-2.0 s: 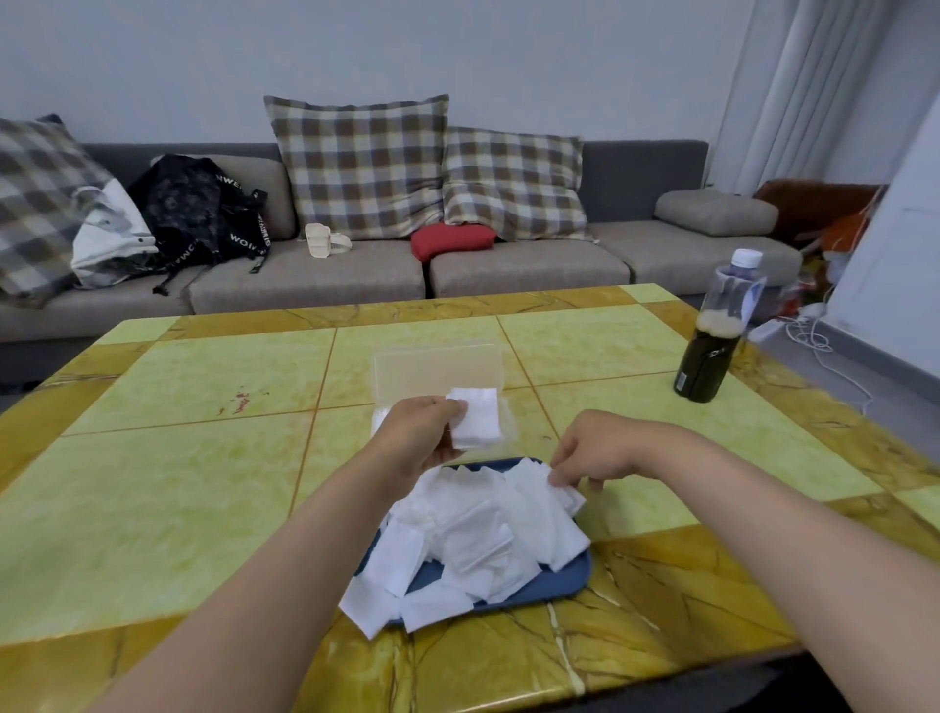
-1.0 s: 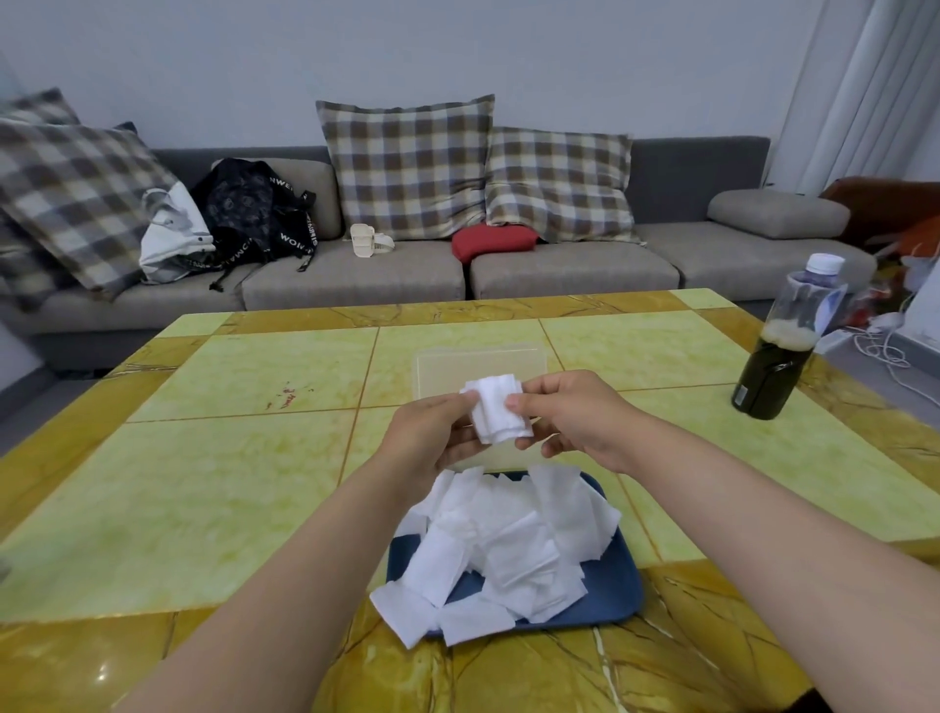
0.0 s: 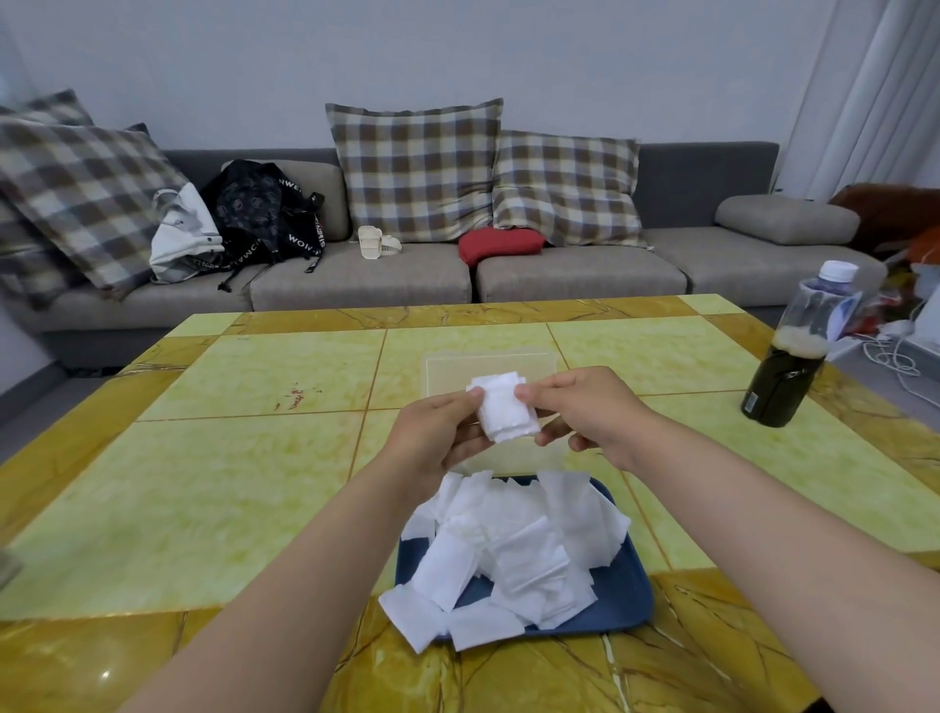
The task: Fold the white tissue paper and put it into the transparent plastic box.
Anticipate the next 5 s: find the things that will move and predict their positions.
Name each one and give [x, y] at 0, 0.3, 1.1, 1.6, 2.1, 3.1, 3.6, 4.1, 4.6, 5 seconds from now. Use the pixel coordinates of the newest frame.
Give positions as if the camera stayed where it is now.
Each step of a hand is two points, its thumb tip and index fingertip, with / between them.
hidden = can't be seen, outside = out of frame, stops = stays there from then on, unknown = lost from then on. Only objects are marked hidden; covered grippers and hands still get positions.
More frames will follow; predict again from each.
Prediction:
stack of white tissues: [502, 407] [487, 409] [498, 408] [490, 393] [452, 433] hidden hidden hidden hidden hidden
white tissue square: [505, 406] [541, 372] [497, 406] hidden hidden hidden hidden hidden hidden hidden
stack of white tissues: hidden hidden hidden hidden hidden [557, 489] [522, 437] [503, 437] [507, 432] [524, 433]
white tissue square: hidden hidden hidden hidden hidden hidden [586, 520] [580, 522] [535, 433] [527, 433]
left hand: [481, 395]/[490, 403] [468, 400]/[474, 409] [491, 411]/[495, 409] [431, 387]/[431, 381] [437, 419]/[445, 406] [499, 432]/[509, 422] [527, 450]/[523, 439] [486, 439]/[492, 445] [511, 422]/[516, 424] [503, 409]/[521, 422]
right hand: [516, 392]/[521, 400] [548, 354]/[546, 363] [500, 383]/[512, 383] [497, 394]/[503, 398] [455, 428]/[477, 438] [533, 490]/[537, 483] [536, 430]/[535, 419] [561, 504]/[561, 495] [526, 420]/[518, 410] [508, 421]/[509, 397]

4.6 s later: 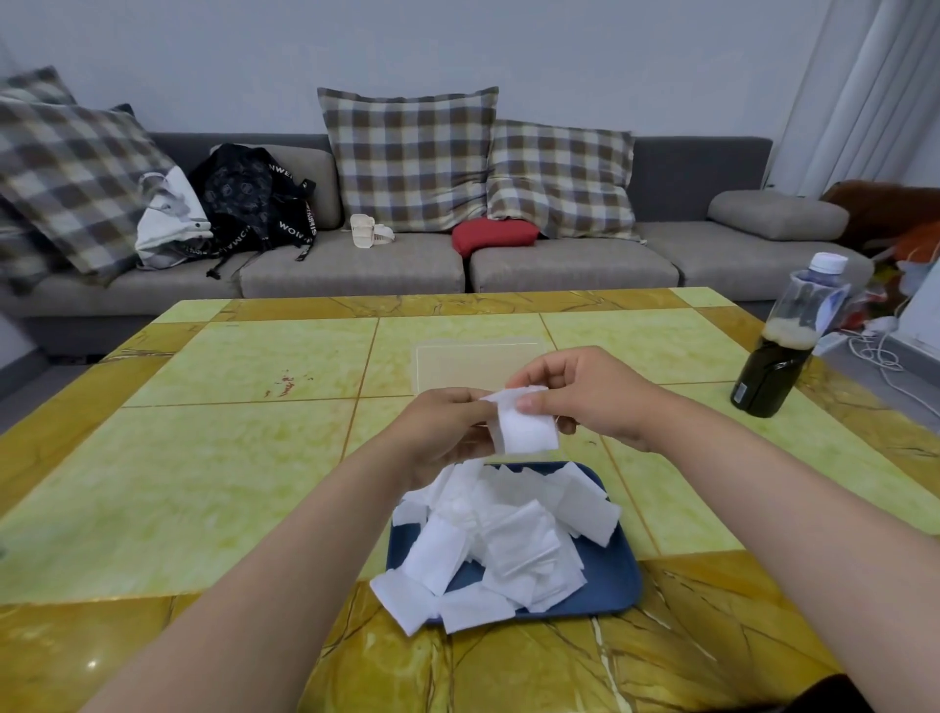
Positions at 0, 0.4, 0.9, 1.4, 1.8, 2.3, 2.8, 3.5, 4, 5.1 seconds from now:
stack of white tissues: [499, 419] [517, 420] [486, 416] [479, 410] [476, 410] [481, 415] [470, 398] [510, 399] [493, 383] [491, 378]
white tissue square: hidden hidden [541, 491] [545, 501] [537, 492] [512, 439] [514, 400] [512, 399] hidden hidden
left hand: [503, 409]/[509, 411] [496, 395]/[514, 409] [484, 423]/[490, 414] [472, 413]/[475, 408] [468, 411]/[471, 404] [497, 400]/[493, 408] [472, 395]/[479, 400] [501, 387]/[510, 401] [476, 386]/[485, 395] [478, 382]/[490, 383]
right hand: [519, 406]/[510, 396] [501, 407]/[502, 383] [531, 443]/[530, 440] [531, 495]/[535, 485] [507, 476]/[504, 466] [506, 412]/[505, 404] [510, 400]/[510, 396] [506, 395]/[520, 397] [527, 372]/[523, 378] [506, 354]/[511, 366]

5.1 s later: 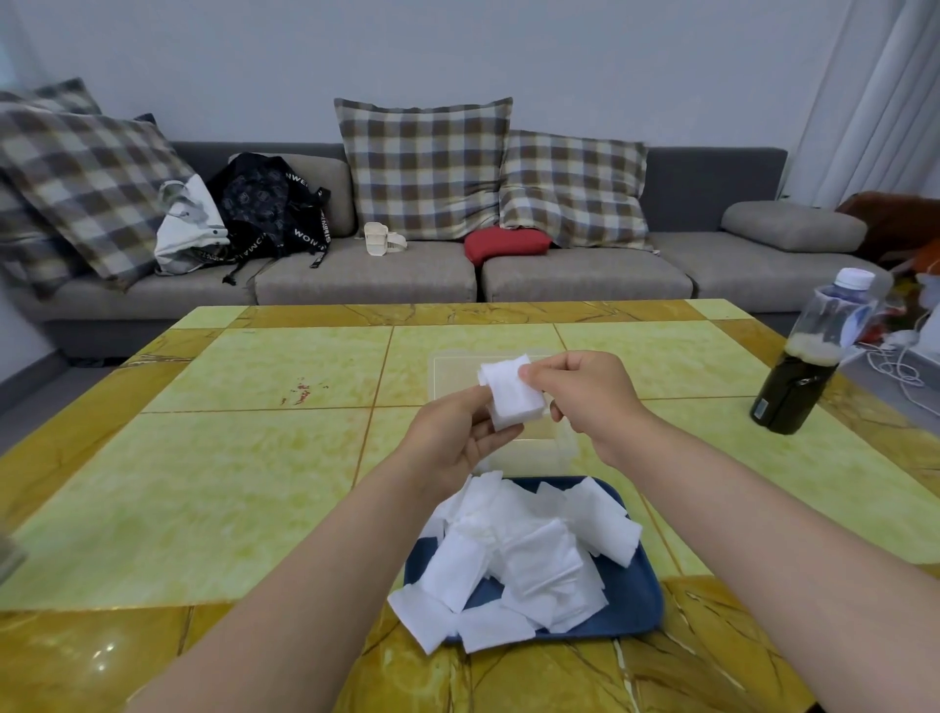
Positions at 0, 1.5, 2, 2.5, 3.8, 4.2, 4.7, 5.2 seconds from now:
stack of white tissues: [511, 391] [474, 437] [479, 445] hidden hidden hidden hidden hidden
stack of white tissues: hidden hidden hidden hidden [553, 446] [508, 422] [499, 424] [535, 451]
white tissue square: hidden hidden hidden hidden hidden [547, 505] [542, 474] [545, 452]
left hand: [497, 395]/[509, 395] [454, 419]/[466, 404] [494, 458]/[481, 406] [524, 439]/[531, 429] [549, 443]/[536, 451] [493, 423]/[499, 428] [486, 422]/[482, 433] [536, 446]/[548, 448]
right hand: [526, 368]/[532, 380] [478, 416]/[490, 433] [498, 436]/[495, 445] [572, 479]/[551, 472] [554, 447]/[548, 443] [557, 512]/[518, 492] [544, 477]/[553, 468] [553, 453]/[540, 427]

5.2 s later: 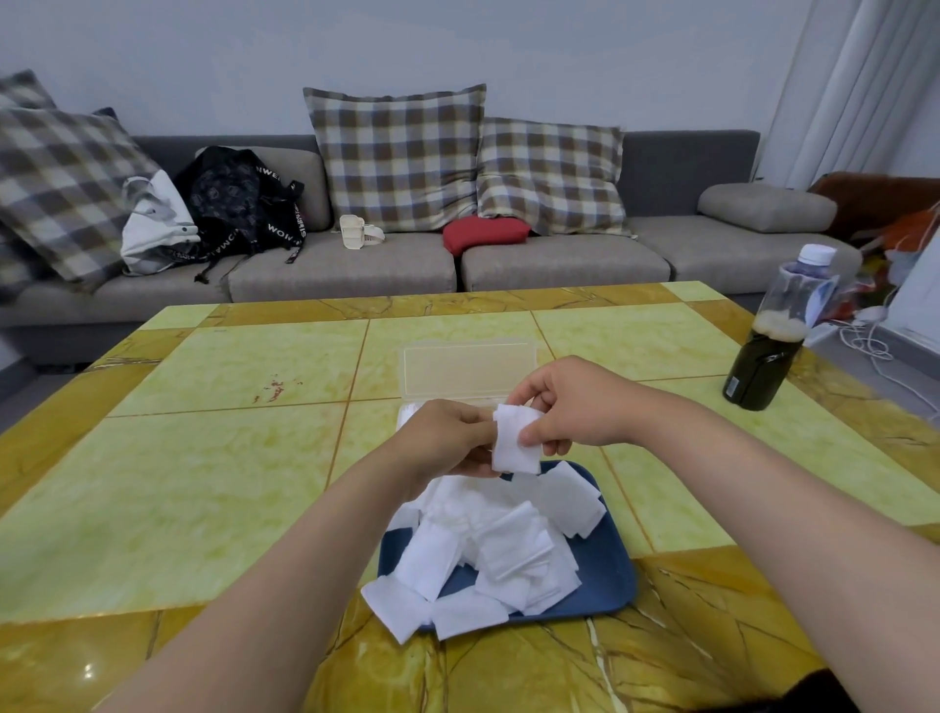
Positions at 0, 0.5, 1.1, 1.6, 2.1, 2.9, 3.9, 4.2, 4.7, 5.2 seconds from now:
stack of white tissues: [507, 437] [497, 430] [489, 428] [514, 424] [507, 412] [510, 399] [497, 417] [490, 416] [517, 417] [491, 412]
white tissue square: [517, 438] [499, 430] hidden hidden hidden hidden hidden hidden hidden hidden
white tissue square: [567, 497] [567, 497] [563, 490] [523, 419] [507, 410] hidden hidden hidden hidden hidden
white tissue square: hidden hidden hidden [570, 488] [570, 488] [570, 488] [575, 496] [565, 466] [519, 415] hidden
left hand: [507, 432]/[520, 434] [496, 422]/[491, 433] [484, 419]/[482, 429] [494, 414]/[509, 420] [489, 404]/[498, 410] [498, 401]/[514, 403] [495, 424]/[500, 415] [485, 418]/[491, 418] [506, 416]/[519, 419] [484, 408]/[488, 415]
right hand: [524, 439]/[511, 414] [530, 436]/[525, 417] [552, 490]/[547, 480] [521, 419]/[518, 403] [510, 400]/[514, 400] [516, 389]/[519, 387] [573, 499]/[556, 472] [558, 475]/[556, 464] [511, 423]/[509, 404] [526, 418]/[534, 406]

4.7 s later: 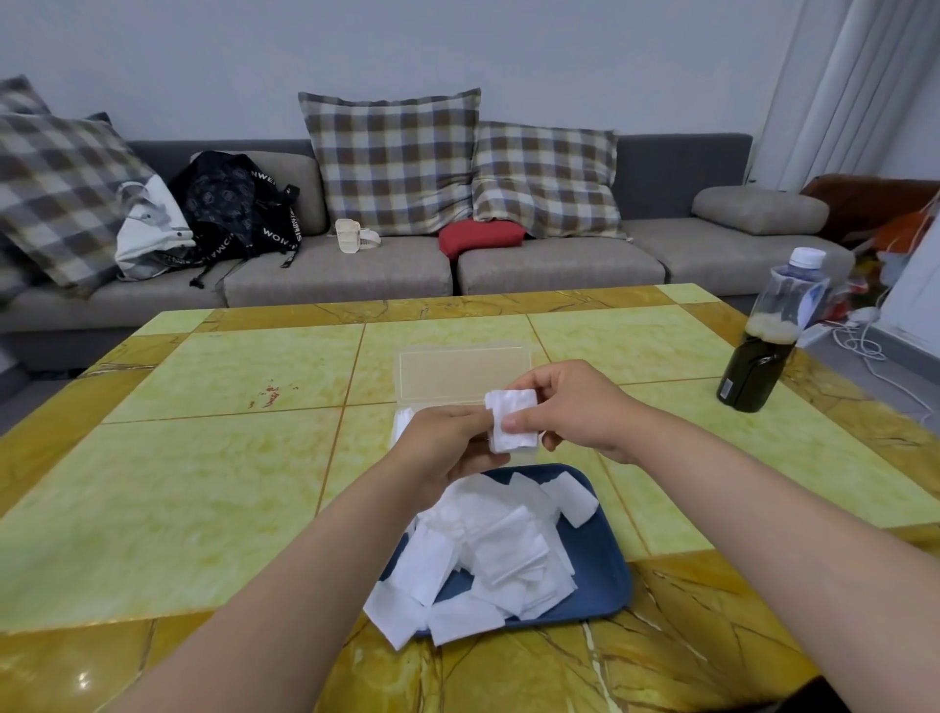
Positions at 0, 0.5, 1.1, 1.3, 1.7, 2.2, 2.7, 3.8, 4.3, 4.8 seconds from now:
stack of white tissues: [511, 420] [486, 416] [496, 426] [490, 422] [487, 424] [505, 415] [486, 416] [496, 400] [485, 394] [476, 382]
white tissue square: [571, 498] [571, 498] [576, 504] [572, 497] [535, 415] [506, 415] hidden hidden hidden hidden
left hand: [500, 420]/[513, 423] [479, 412]/[483, 419] [486, 418]/[489, 431] [480, 417]/[485, 428] [479, 419]/[483, 429] [487, 411]/[503, 415] [484, 423]/[486, 419] [487, 411]/[497, 408] [481, 386]/[489, 396] [431, 388]/[429, 377]
right hand: [505, 427]/[504, 408] [520, 422]/[529, 410] [563, 494]/[559, 488] [565, 479]/[559, 481] [529, 417]/[528, 398] [501, 414]/[506, 395] [517, 417]/[535, 419] [500, 396]/[505, 396] [483, 383]/[497, 387] [477, 379]/[479, 378]

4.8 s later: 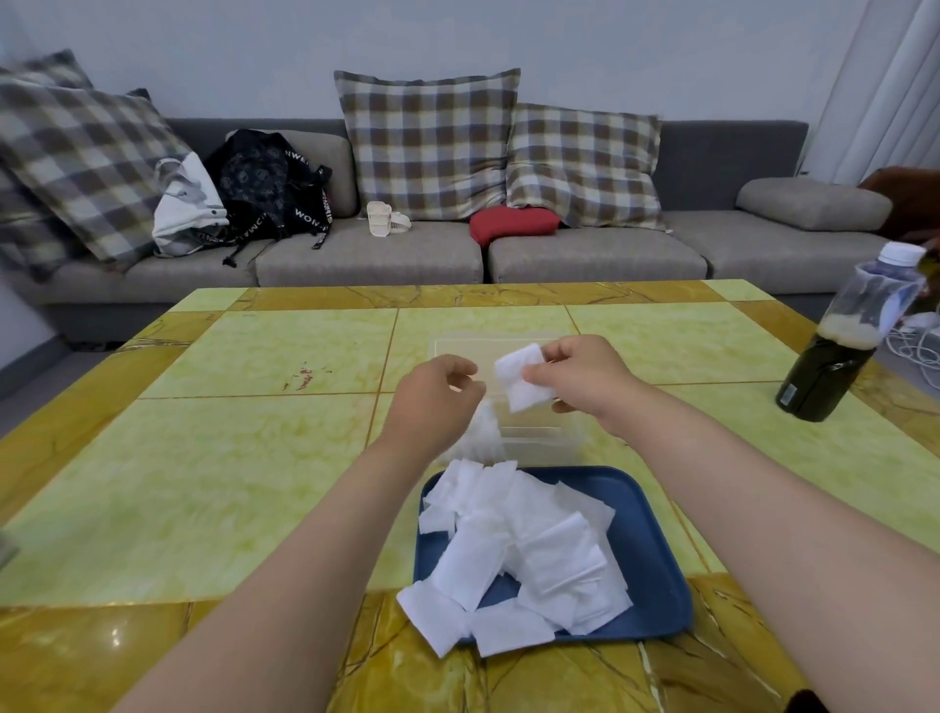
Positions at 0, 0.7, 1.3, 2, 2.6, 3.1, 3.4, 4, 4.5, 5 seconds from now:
stack of white tissues: [524, 376] [490, 421] [493, 424] [517, 416] [517, 416] [517, 416] hidden hidden hidden hidden
white tissue square: [562, 551] [562, 551] [562, 551] [550, 548] [581, 486] [573, 447] [538, 418] [510, 415] [556, 417] [558, 427]
white tissue square: hidden hidden hidden hidden hidden hidden [576, 491] [582, 448] [562, 417] [563, 428]
left hand: [476, 380]/[474, 368] [482, 419]/[480, 379] [499, 437]/[485, 387] [522, 480]/[553, 483] [560, 486]/[559, 467] [575, 446]/[565, 454] [520, 419]/[528, 420] [491, 417]/[501, 419] [547, 410]/[560, 418] [554, 400]/[552, 426]
right hand: [526, 373]/[527, 372] [500, 391]/[513, 419] [512, 443]/[512, 448] [555, 567]/[545, 522] [585, 482]/[584, 482] [585, 446]/[590, 452] [595, 451]/[580, 456] [589, 427]/[589, 444] [576, 406]/[572, 411] [565, 414]/[566, 416]

